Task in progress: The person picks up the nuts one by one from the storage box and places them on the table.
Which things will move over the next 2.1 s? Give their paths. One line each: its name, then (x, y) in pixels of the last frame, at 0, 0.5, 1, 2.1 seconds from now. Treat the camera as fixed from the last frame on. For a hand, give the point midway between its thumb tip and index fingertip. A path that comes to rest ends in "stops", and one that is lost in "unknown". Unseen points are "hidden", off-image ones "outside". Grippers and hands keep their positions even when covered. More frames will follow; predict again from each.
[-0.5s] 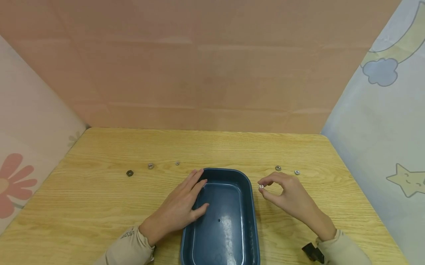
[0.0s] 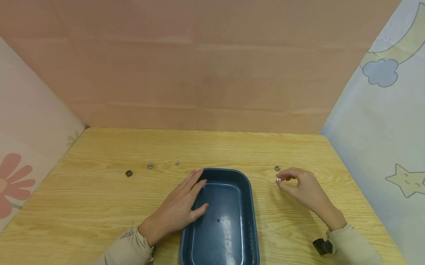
small silver nut: (278, 180) (296, 174) (304, 174) (309, 176)
right hand: (282, 183) (299, 177) (308, 176) (314, 179)

